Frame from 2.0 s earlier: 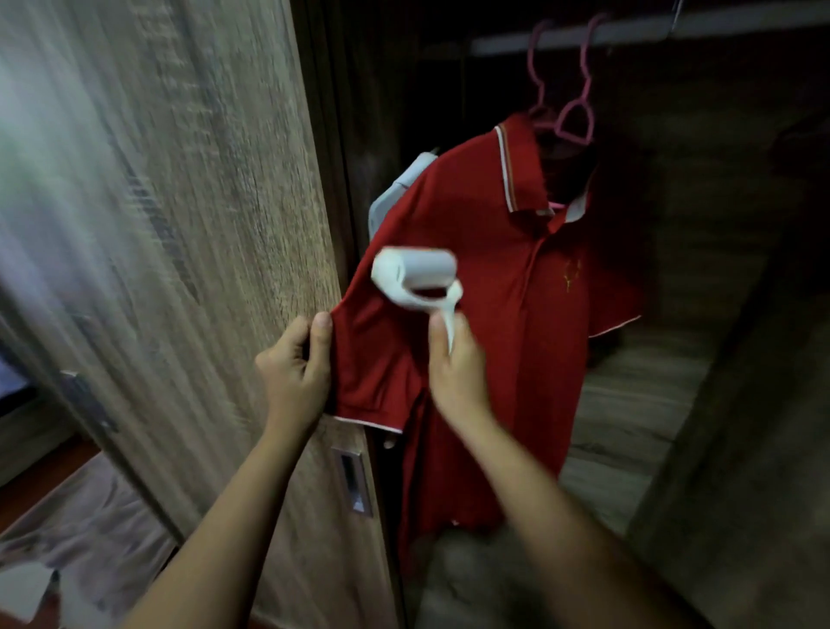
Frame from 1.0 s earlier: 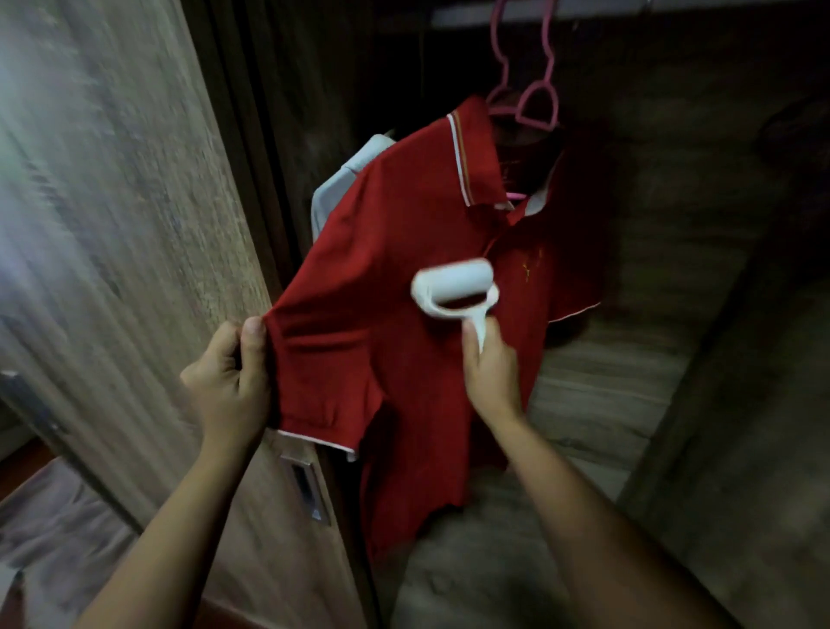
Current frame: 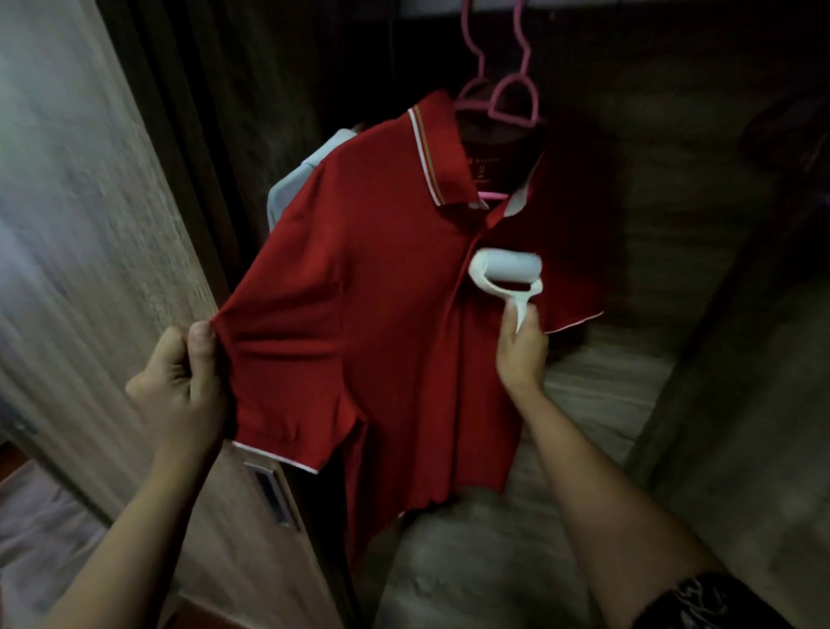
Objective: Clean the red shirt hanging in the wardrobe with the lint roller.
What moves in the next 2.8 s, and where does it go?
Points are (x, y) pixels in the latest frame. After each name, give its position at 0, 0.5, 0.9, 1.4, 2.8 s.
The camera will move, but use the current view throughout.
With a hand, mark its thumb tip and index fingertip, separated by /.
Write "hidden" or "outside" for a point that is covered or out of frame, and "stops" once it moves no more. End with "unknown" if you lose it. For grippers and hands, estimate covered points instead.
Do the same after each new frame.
white lint roller: (507, 274) (515, 245) (523, 269) (508, 302) (411, 347)
red polo shirt with white trim: (412, 305) (400, 311) (401, 309) (400, 311) (395, 291)
right hand: (506, 317)/(507, 325) (519, 280)/(516, 290) (530, 290)/(534, 294) (523, 311)/(523, 314) (416, 392)/(421, 399)

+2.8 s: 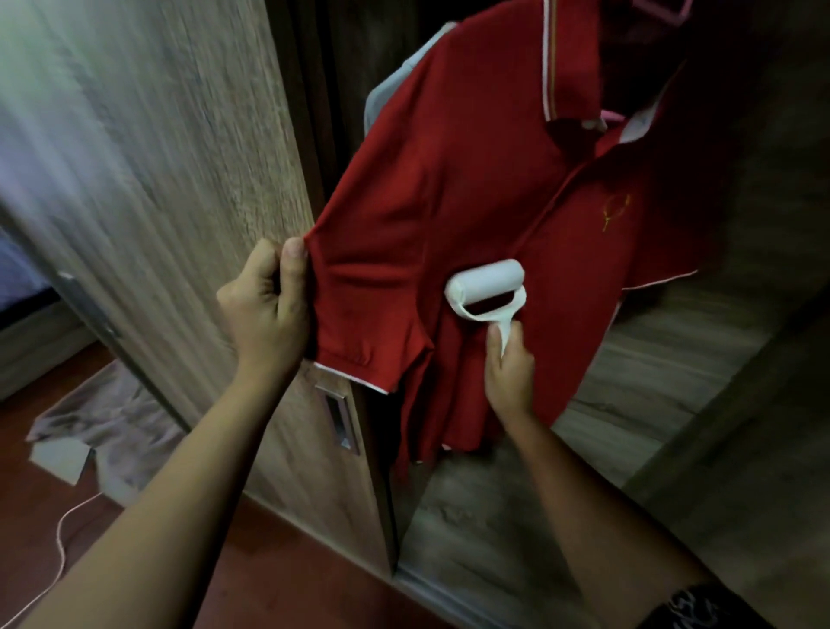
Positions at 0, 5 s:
white lint roller: (486, 289) (509, 291)
right hand: (488, 336)/(490, 345) (509, 348)/(517, 345)

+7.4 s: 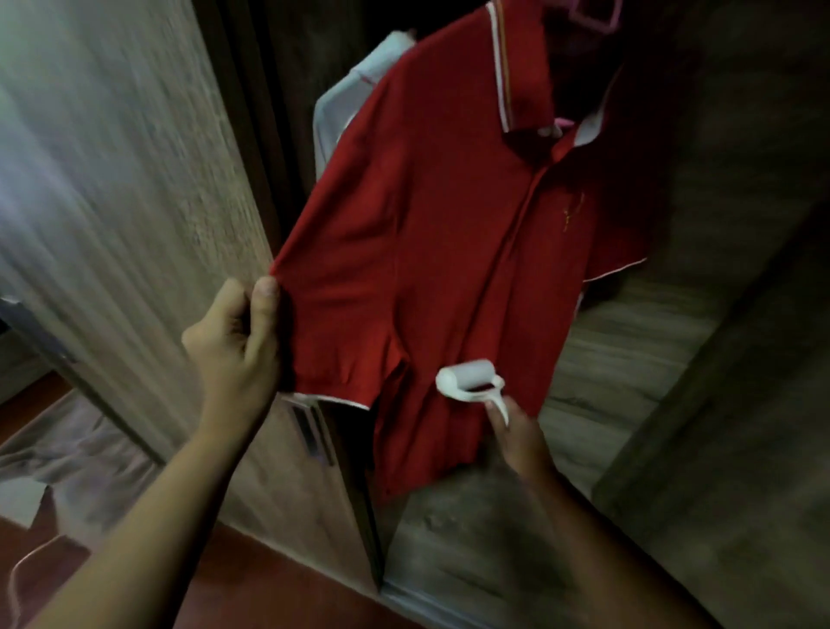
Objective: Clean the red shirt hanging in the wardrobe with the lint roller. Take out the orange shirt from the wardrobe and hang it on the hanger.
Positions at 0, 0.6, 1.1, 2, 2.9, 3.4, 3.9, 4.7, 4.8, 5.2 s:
white lint roller: (469, 383) (678, 395) outside hidden hidden hidden hidden hidden hidden hidden
red polo shirt with white trim: (467, 246) (540, 276) (636, 30) stops
left hand: (266, 286)/(267, 335) (499, 416)/(467, 382) outside unknown
right hand: (491, 401)/(492, 407) (700, 446)/(689, 454) outside unknown

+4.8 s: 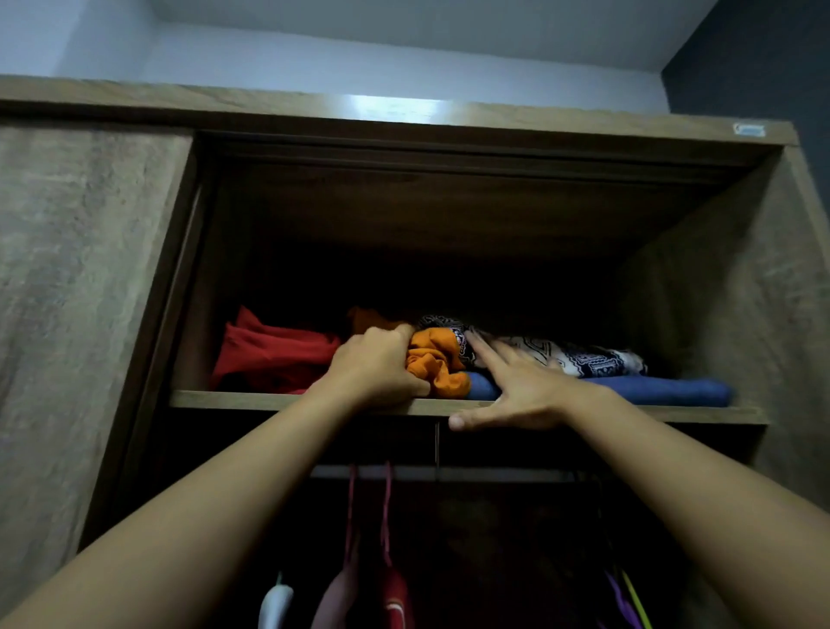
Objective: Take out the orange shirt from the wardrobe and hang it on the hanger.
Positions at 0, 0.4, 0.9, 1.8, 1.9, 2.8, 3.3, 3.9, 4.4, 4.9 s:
orange T-shirt: (431, 361) (427, 362) (384, 351) (373, 342) (373, 342) (428, 315) outside outside outside outside
black and white patterned garment: (545, 354) (545, 354) (524, 354) (577, 360) (564, 359) (634, 357) stops
left hand: (431, 375)/(413, 324) (419, 378)/(429, 334) (477, 345)/(465, 287) (532, 365)/(527, 337) (520, 350)/(508, 305) (454, 335)/(439, 256) outside outside outside outside
right hand: (453, 422)/(468, 327) (458, 404)/(465, 333) (577, 373)/(544, 333) (626, 365)/(618, 346) (605, 355)/(602, 328) (497, 370)/(505, 219) outside outside outside outside

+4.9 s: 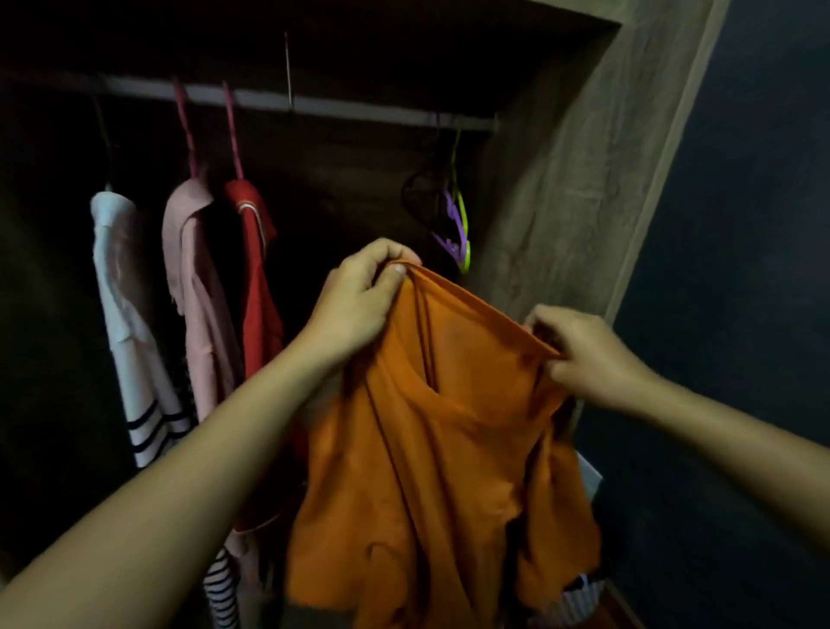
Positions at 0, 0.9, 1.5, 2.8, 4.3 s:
orange T-shirt: (447, 460) (462, 454) (528, 428) (380, 496) outside
purple hanger: (454, 231) (454, 231) (453, 233) (206, 401) (351, 424)
left hand: (405, 263)/(422, 264) (373, 337)/(391, 330) (464, 186)/(464, 206) (13, 506)/(32, 483) outside
right hand: (540, 363)/(523, 347) (555, 354)/(515, 305) (535, 333)/(494, 287) (400, 330)/(369, 290) (416, 400)/(443, 382)

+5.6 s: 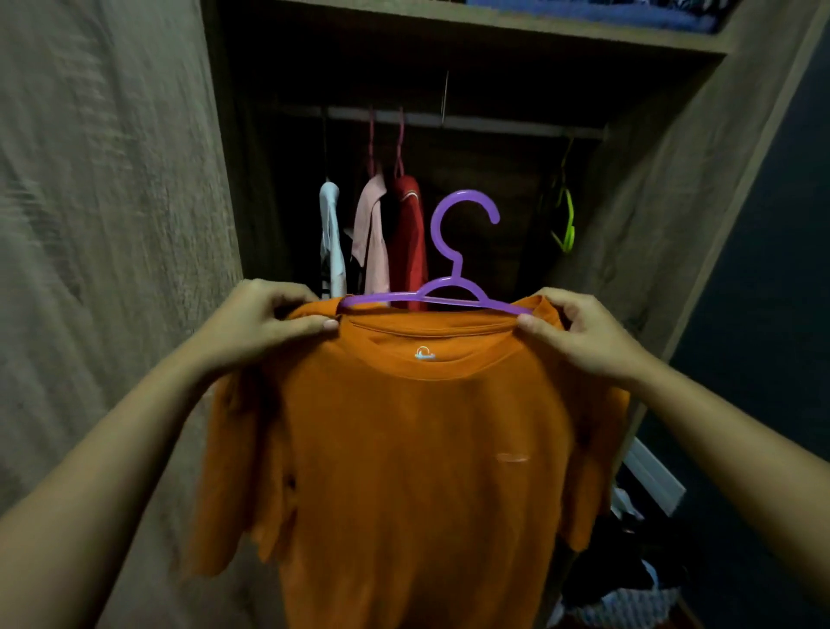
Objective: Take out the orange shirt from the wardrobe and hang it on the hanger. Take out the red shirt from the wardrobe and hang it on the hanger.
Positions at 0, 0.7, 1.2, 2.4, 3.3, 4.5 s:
red polo shirt with white trim: (409, 246) (409, 246) (409, 246) (429, 306) (442, 261) (448, 215)
orange T-shirt: (421, 467) (410, 450) (419, 454) (516, 318) (492, 269) (503, 215)
purple hanger: (454, 296) (410, 270) (483, 280) (506, 155) (487, 151) (499, 123)
left hand: (343, 323)/(336, 320) (311, 284)/(295, 312) (413, 285)/(384, 309) (439, 225)/(428, 211) (460, 127)/(440, 135) (437, 7)/outside
right hand: (523, 316)/(512, 313) (564, 313)/(545, 330) (475, 295)/(478, 267) (495, 188)/(499, 143) (487, 153)/(488, 130) (489, 42)/outside

